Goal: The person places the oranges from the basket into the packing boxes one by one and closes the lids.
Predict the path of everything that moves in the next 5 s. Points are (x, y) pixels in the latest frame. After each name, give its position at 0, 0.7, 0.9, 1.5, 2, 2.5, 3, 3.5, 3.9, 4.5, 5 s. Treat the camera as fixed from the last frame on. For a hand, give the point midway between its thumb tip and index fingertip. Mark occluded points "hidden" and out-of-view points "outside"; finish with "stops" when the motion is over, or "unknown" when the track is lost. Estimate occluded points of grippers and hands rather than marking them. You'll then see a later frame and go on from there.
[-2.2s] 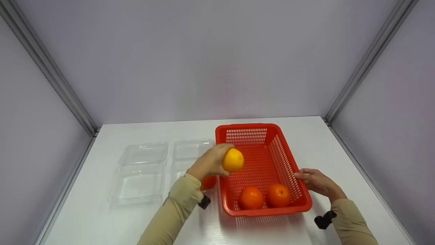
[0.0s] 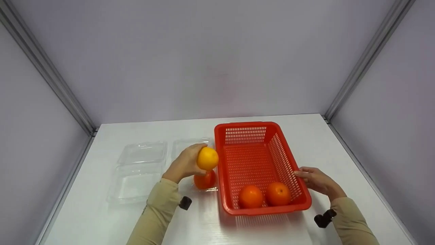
yellow-orange citrus fruit: (207, 159) (203, 161) (201, 161) (197, 162) (195, 165) (192, 166) (189, 168) stops
left hand: (208, 157) (203, 159) (202, 160) (199, 161) (196, 164) (193, 166) (190, 168) (188, 170) stops

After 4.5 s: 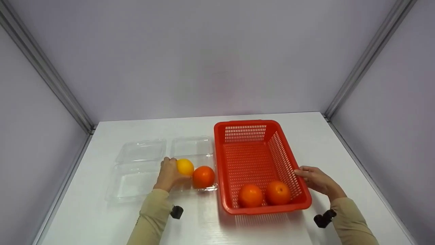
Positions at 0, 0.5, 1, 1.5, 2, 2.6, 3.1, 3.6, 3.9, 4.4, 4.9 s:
yellow-orange citrus fruit: (184, 168) (185, 168) (185, 168) (185, 168) (186, 169) (184, 171) (174, 177) stops
left hand: (185, 169) (185, 169) (187, 170) (188, 171) (188, 171) (184, 164) (168, 163) (161, 163) (161, 162) stops

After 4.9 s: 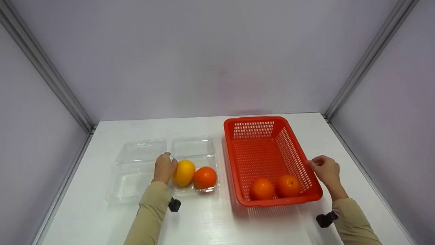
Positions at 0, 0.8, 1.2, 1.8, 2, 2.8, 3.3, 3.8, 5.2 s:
right hand: (310, 161) (284, 161) (267, 165) (248, 171) (241, 172) (220, 183) (208, 195) (218, 188) (217, 184)

